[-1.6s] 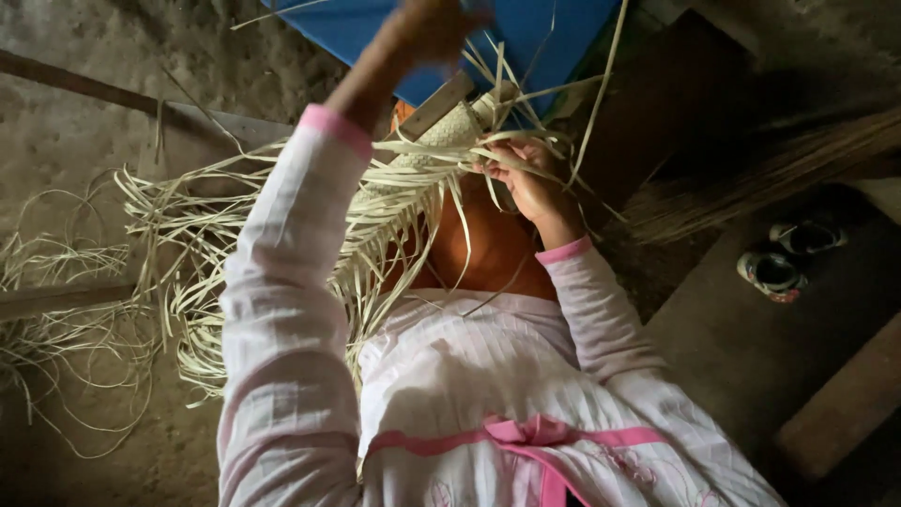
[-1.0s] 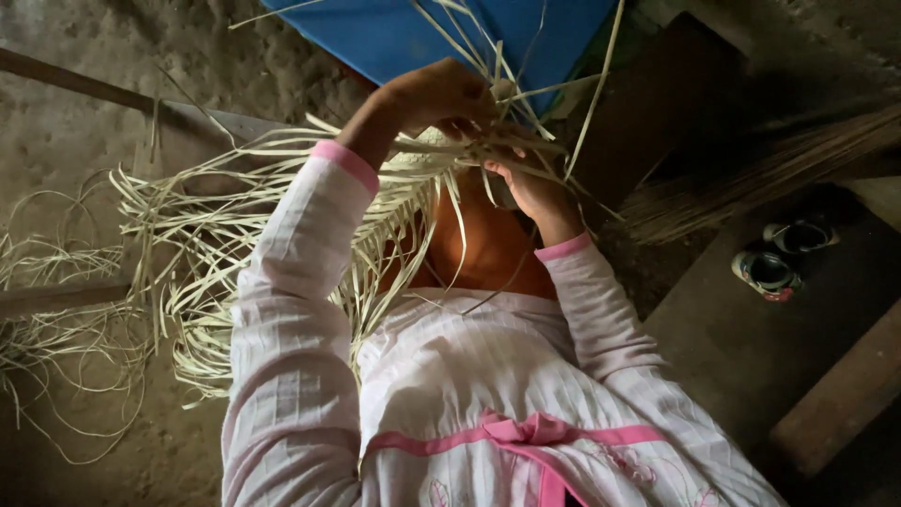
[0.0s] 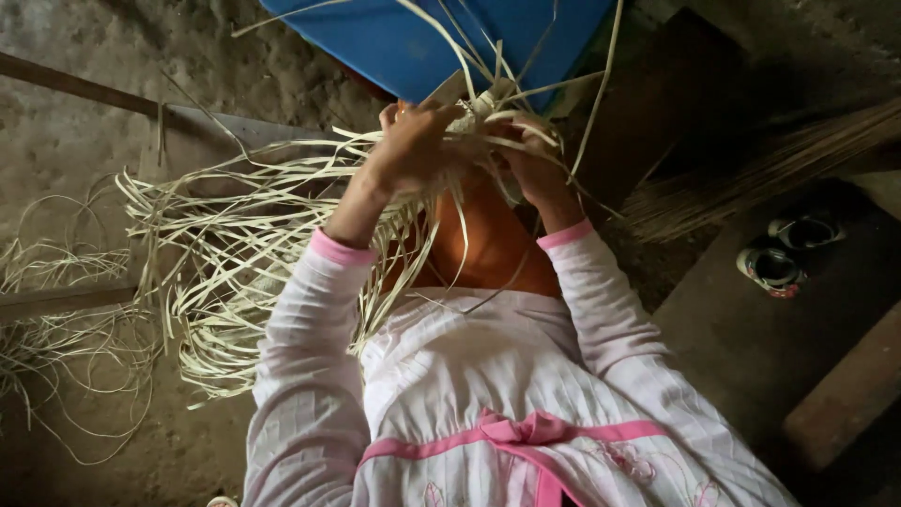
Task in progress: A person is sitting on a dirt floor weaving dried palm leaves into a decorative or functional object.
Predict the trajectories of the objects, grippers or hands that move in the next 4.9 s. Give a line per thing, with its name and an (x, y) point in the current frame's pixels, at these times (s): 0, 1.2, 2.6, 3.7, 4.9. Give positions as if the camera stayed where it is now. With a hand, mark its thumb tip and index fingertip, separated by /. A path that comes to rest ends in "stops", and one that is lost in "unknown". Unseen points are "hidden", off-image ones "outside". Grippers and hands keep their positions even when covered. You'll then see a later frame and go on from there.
partly woven palm leaf piece: (383, 218) (335, 225) stops
left hand: (477, 160)/(470, 124) (470, 134)/(470, 137) (480, 123)/(471, 127) (491, 131)/(478, 137) (484, 134)/(481, 131)
right hand: (487, 134)/(486, 126) (459, 155)/(469, 144) (498, 133)/(492, 119) (494, 128)/(487, 128) (500, 162)/(497, 141)

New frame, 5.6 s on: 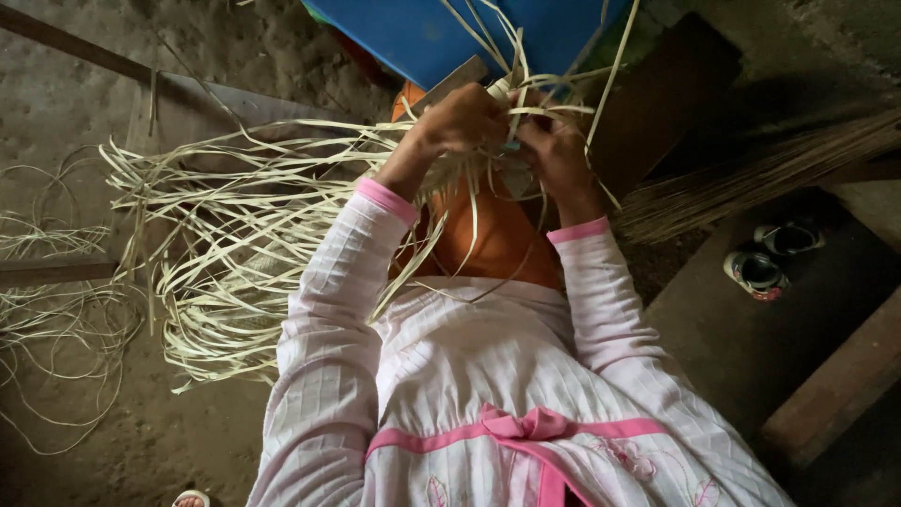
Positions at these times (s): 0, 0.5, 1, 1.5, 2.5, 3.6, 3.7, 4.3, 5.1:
partly woven palm leaf piece: (335, 208) (334, 203) (332, 207) (328, 203) (336, 206) (336, 205) (335, 205) (336, 206) (359, 213)
left hand: (499, 133)/(499, 142) (504, 125)/(507, 127) (499, 102)/(493, 109) (491, 71)/(478, 48) (440, 128)/(431, 115) (479, 116)/(476, 130) (477, 115)/(473, 130) (481, 137)/(477, 129) (481, 154)/(478, 154)
right hand: (521, 125)/(520, 89) (517, 174)/(502, 159) (654, 341)/(640, 334) (500, 126)/(502, 125) (501, 145)/(496, 141) (496, 138)/(500, 133) (500, 138)/(502, 131) (499, 133)/(501, 116) (487, 119)/(485, 132)

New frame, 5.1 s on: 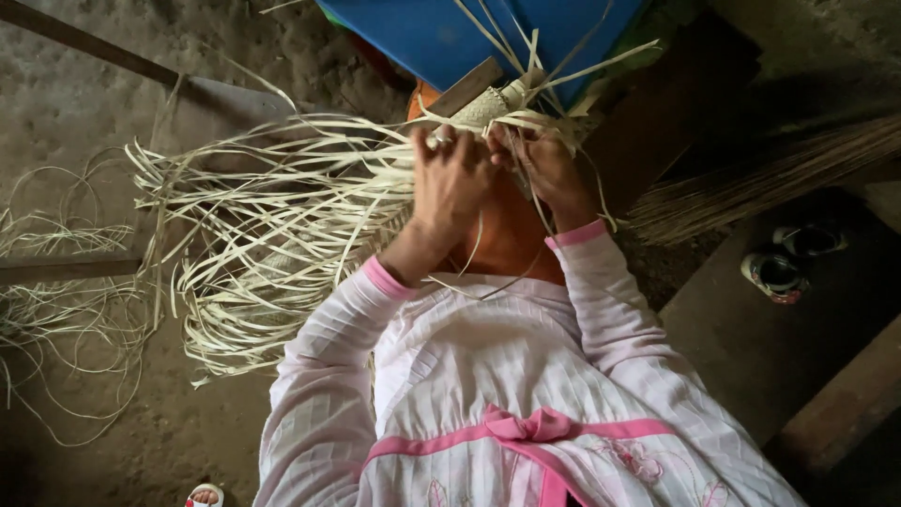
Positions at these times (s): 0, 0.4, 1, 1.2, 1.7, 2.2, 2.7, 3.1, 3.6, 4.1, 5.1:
partly woven palm leaf piece: (369, 214) (359, 212) (344, 212) (344, 212) (346, 212) (347, 212) (341, 210) (341, 213) (339, 211) (400, 203) (403, 204)
left hand: (489, 155)/(486, 155) (472, 140)/(488, 116) (490, 106)/(492, 111) (487, 104)/(493, 109) (493, 116)/(493, 116) (489, 110)/(490, 116) (481, 105)/(481, 108) (472, 99)/(478, 103) (474, 94)/(477, 98) (486, 109)/(487, 112) (499, 113)/(499, 119)
right hand: (495, 121)/(494, 135) (498, 140)/(494, 134) (505, 130)/(507, 123) (506, 129)/(509, 127) (509, 126)/(511, 127) (507, 127)/(512, 122) (564, 180)/(568, 176) (693, 225)/(697, 215) (562, 306)/(548, 304) (551, 147)/(549, 138) (510, 118)/(516, 112)

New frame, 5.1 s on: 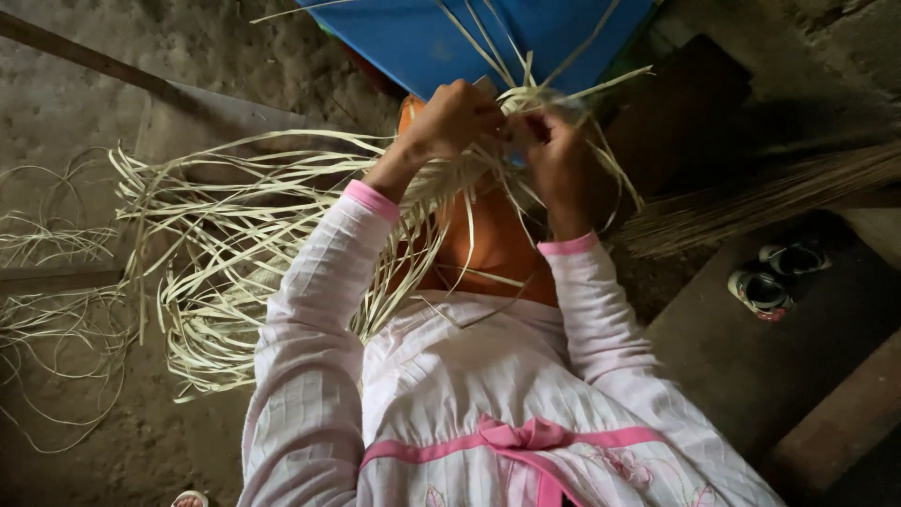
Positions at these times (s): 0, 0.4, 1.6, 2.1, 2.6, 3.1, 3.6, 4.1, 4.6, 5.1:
partly woven palm leaf piece: (401, 208) (402, 208) (386, 214) (406, 211) (344, 235) (354, 235) (351, 192) stops
single long dried palm strip: (303, 8) (303, 8) (303, 8) outside outside outside (522, 14) (719, 48) (702, 159) (681, 140)
right hand: (509, 125)/(515, 120) (495, 147)/(491, 136) (494, 144)/(501, 138) (506, 169)/(514, 145) (544, 159)/(568, 131) (501, 143)/(492, 128) (469, 144)/(456, 146) (578, 112)/(558, 112) (707, 83)/(698, 72) (781, 117)/(774, 103)

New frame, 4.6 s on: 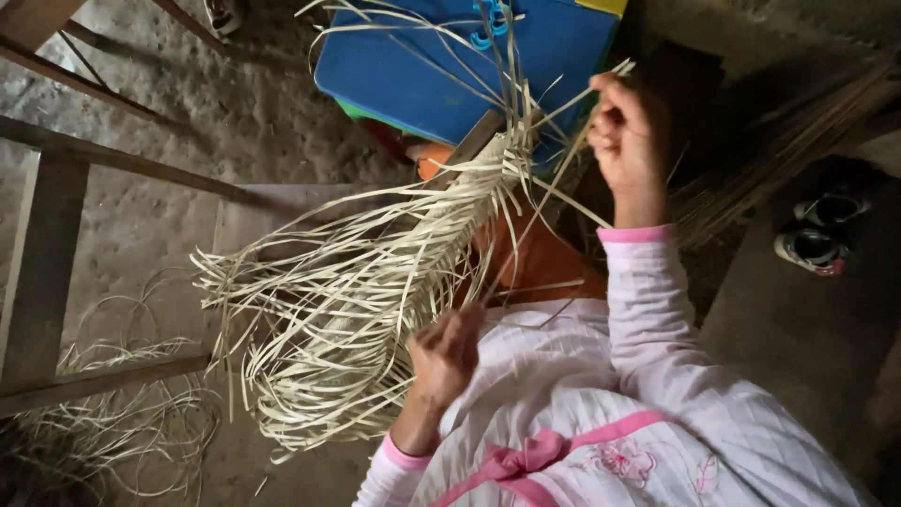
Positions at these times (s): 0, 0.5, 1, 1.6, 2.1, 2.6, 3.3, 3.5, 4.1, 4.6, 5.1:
single long dried palm strip: (552, 190) (528, 184) (399, 117) (438, 115) (446, 113) (434, 110) (322, 110) (416, 111) (582, 91) (459, 127) (450, 132)
left hand: (468, 310)/(474, 304) (355, 275)/(362, 266) (406, 120)/(414, 112) (464, 160)/(470, 157) (472, 152)/(478, 154) (464, 150)/(467, 152) (312, 105)/(327, 117) (406, 147)/(421, 160) (457, 213)/(462, 192) (454, 190)/(465, 186) (452, 199)/(456, 207)
right hand: (612, 87)/(601, 81) (704, 86)/(695, 76) (470, 216)/(451, 219) (474, 179)/(468, 168) (479, 172)/(473, 161) (479, 174)/(469, 165) (555, 128)/(562, 121) (557, 138)/(562, 137) (556, 105)/(543, 99) (478, 103)/(471, 106) (476, 102)/(467, 96)

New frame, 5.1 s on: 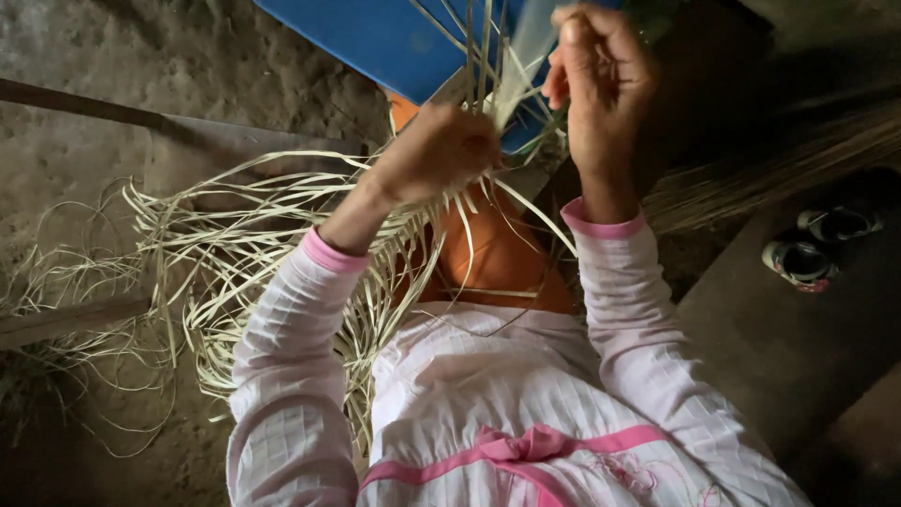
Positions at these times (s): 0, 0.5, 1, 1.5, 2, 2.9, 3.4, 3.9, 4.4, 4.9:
partly woven palm leaf piece: (373, 246) (386, 233) stops
single long dried palm strip: (521, 68) (499, 36) (520, 46) (512, 51) (517, 53) (522, 57) (514, 57) (519, 56) (521, 59) (508, 60)
left hand: (494, 148)/(497, 158) (500, 103)/(502, 104) (496, 113)/(503, 108) (495, 116)/(500, 113) (498, 115)/(503, 113) (490, 134)/(496, 133) (490, 139)/(495, 131) (495, 136)/(496, 118) (452, 120)/(481, 119) (485, 134)/(483, 142)
right hand: (567, 37)/(558, 26) (483, 158)/(487, 147) (476, 165)/(491, 148) (476, 169)/(498, 155) (478, 169)/(497, 157) (477, 169)/(495, 159) (476, 167)/(498, 152) (482, 161)/(486, 150) (486, 164)/(482, 147) (489, 159)/(483, 157)

